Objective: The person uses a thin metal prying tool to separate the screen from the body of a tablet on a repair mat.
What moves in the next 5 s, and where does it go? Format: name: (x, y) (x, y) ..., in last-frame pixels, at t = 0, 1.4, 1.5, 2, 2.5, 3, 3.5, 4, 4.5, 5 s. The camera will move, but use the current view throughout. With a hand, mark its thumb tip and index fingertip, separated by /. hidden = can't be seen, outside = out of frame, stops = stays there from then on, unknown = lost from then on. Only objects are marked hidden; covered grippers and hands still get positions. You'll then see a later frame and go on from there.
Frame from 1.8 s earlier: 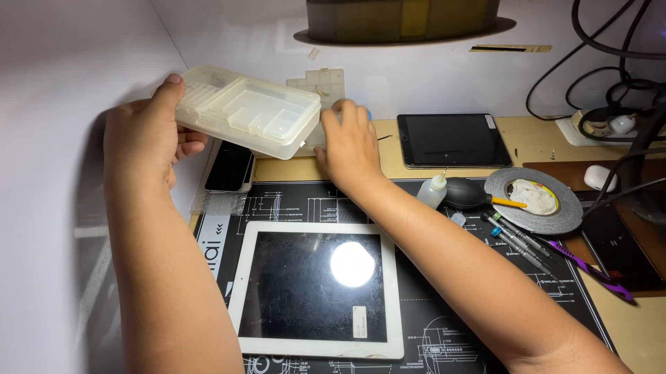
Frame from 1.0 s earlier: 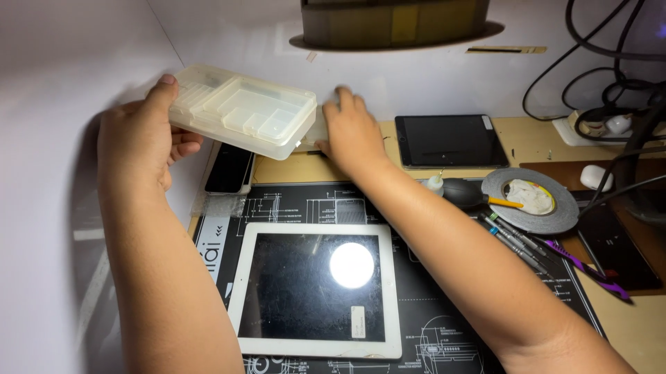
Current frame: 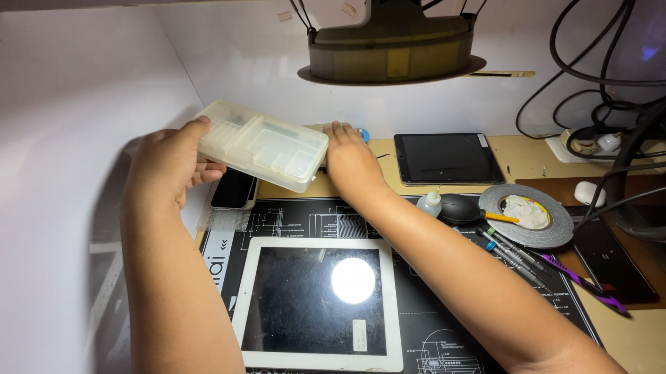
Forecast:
clear plastic compartment box: (260, 145) (312, 200) (312, 201) (316, 203) stops
yellowed plastic compartment box: (315, 131) (302, 148) stops
small black strip: hidden hidden hidden hidden (334, 187) (334, 187) (335, 187) (342, 188) (345, 193) (347, 196)
left hand: (205, 120)/(211, 143) (285, 201)/(258, 201) (283, 204)/(267, 191) (294, 211)/(285, 200) (304, 204)/(294, 197) (311, 204)/(311, 177) (312, 206)/(319, 188) (314, 204)/(312, 191) stops
right hand: (335, 149)/(328, 126) (362, 225)/(348, 201) (355, 224)/(346, 202) (354, 210)/(346, 194) (362, 191)/(359, 186) (355, 203)/(352, 184) (337, 222)/(344, 187) (338, 222)/(354, 191) (339, 222)/(354, 188) (341, 224)/(360, 204)

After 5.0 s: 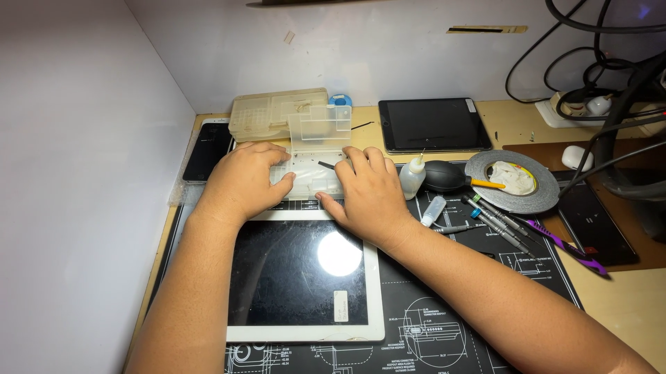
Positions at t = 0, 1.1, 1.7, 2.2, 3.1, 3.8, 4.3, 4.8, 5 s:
white-framed tablet: (297, 273) (297, 273) (293, 273) (296, 271) (295, 269) (290, 267) (292, 257) (303, 252) (307, 246)
left hand: (288, 175)/(286, 159) (303, 215)/(293, 210) (301, 242)/(289, 216) (247, 198)/(226, 215) (269, 211)/(232, 237) (257, 212)/(220, 223) (255, 219)/(250, 214) (252, 202)/(273, 183) (254, 194)/(277, 168)
right hand: (321, 195)/(342, 174) (328, 193)/(328, 191) (311, 355)/(320, 313) (307, 339)/(318, 311) (311, 346)/(302, 301) (313, 345)/(301, 300) (309, 342)/(304, 293) (313, 338)/(309, 291) (314, 334)/(314, 294)

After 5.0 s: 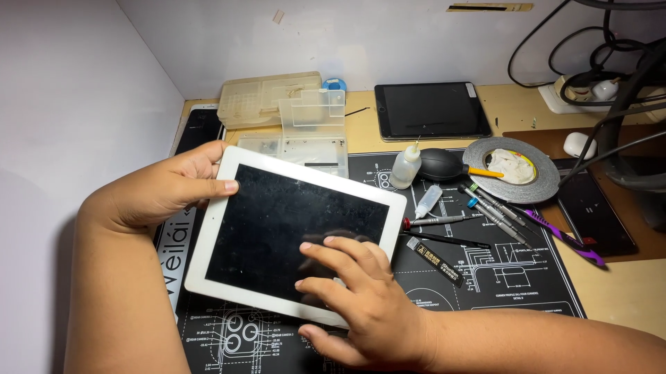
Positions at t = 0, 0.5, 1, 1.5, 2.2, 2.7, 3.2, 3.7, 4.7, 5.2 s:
white-framed tablet: (299, 237) (272, 230) (277, 214) (304, 249) (333, 298) (333, 301) (330, 297) (321, 283) (316, 285) (306, 276)
left hand: (240, 184)/(265, 156) (226, 163)/(243, 161) (205, 154)/(227, 143) (222, 227)/(252, 206) (324, 220)/(300, 247) (269, 193)/(260, 155) (268, 177)/(258, 142) (285, 208)/(258, 215) (268, 217)/(259, 214) (268, 208)/(253, 210)
right hand: (302, 328)/(303, 287) (349, 259)/(373, 199) (366, 224)/(365, 195) (371, 183)/(349, 156) (351, 213)/(326, 194) (344, 216)/(324, 206) (334, 210)/(331, 210) (310, 206)/(316, 197) (335, 302)/(364, 274) outside/(330, 332)

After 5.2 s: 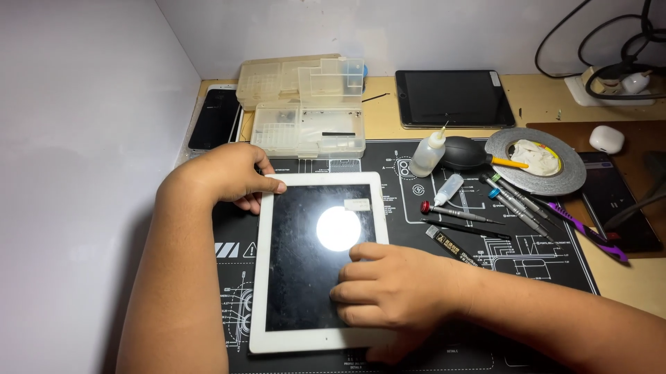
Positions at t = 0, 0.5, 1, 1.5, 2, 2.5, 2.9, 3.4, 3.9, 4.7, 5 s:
white-framed tablet: (324, 258) (321, 248) (323, 249) (323, 248) (323, 247) (323, 248) (322, 246) (317, 245) (316, 245) (307, 248) (301, 251)
black-handled metal prying tool: (450, 244) (450, 244) (440, 237) (432, 232) (415, 230) (395, 228) (377, 226) (372, 271) (376, 296) (384, 325) (389, 305)
left hand: (286, 189)/(271, 190) (286, 183)/(264, 188) (285, 184)/(264, 184) (284, 185)/(262, 186) (289, 165)/(256, 164) (377, 183)/(374, 175) (390, 205)/(377, 187) (379, 197)/(371, 183) (376, 195)/(372, 179) (357, 199)/(347, 172) (346, 190)/(331, 172)
right hand: (361, 362)/(349, 313) (356, 345)/(354, 303) (413, 217)/(407, 207) (445, 244)/(463, 250) (450, 249)/(443, 258) (417, 239)/(425, 237) (389, 240)/(399, 236) (372, 268)/(371, 267) (362, 295)/(359, 293) (375, 337)/(364, 319) (382, 316)/(372, 301)

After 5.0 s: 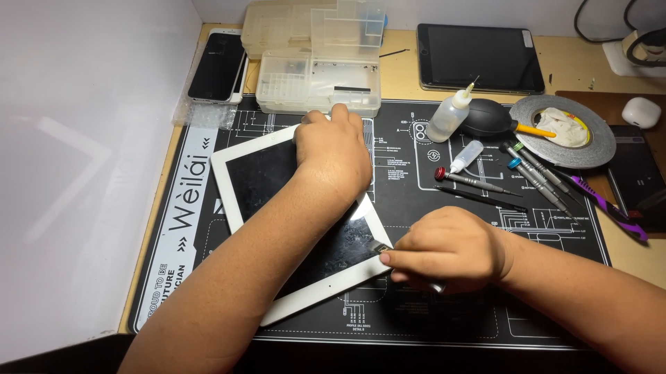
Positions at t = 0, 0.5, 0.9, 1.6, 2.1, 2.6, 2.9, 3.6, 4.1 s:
black-handled metal prying tool: (404, 266) (423, 252) (426, 256) (419, 262) (415, 264) (405, 265) stops
right hand: (394, 277)/(384, 262) (402, 263)/(403, 263) (430, 265)/(403, 261) (419, 274)/(430, 264) (416, 276)/(429, 264) (411, 277)/(425, 261) (409, 277)/(427, 263) (404, 280)/(424, 266) (405, 283)/(425, 274)

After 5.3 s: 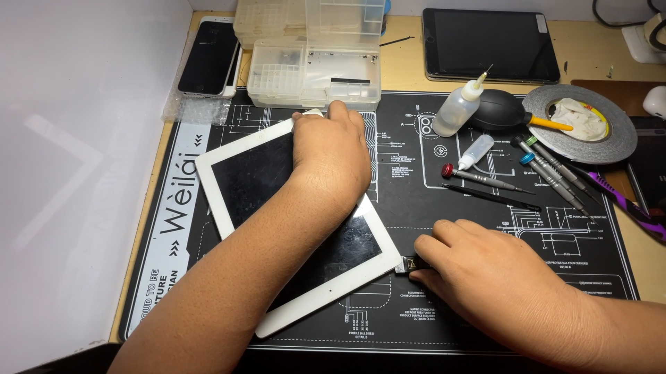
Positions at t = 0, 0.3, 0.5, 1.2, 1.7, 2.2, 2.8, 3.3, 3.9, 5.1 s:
black-handled metal prying tool: (411, 264) (409, 262) (407, 258) (404, 243) (395, 220) (385, 213) (384, 197) (383, 198) (391, 194) (393, 191)
left hand: (354, 152)/(349, 123) (353, 154)/(350, 132) (353, 155)/(350, 132) (351, 149)/(345, 118) (352, 153)/(343, 117) (352, 153)/(343, 118) (347, 151)/(343, 120) (346, 149)/(341, 127) (349, 135)/(332, 125) (344, 148)/(343, 129)
right hand: (416, 278)/(437, 262) (415, 274)/(429, 255) (416, 269)/(428, 254) (407, 252)/(410, 234) (398, 230)/(407, 217) (386, 217)/(381, 200) (389, 200)/(374, 182) (387, 209)/(370, 179) (370, 195)/(374, 194) (335, 40)/(322, 45)

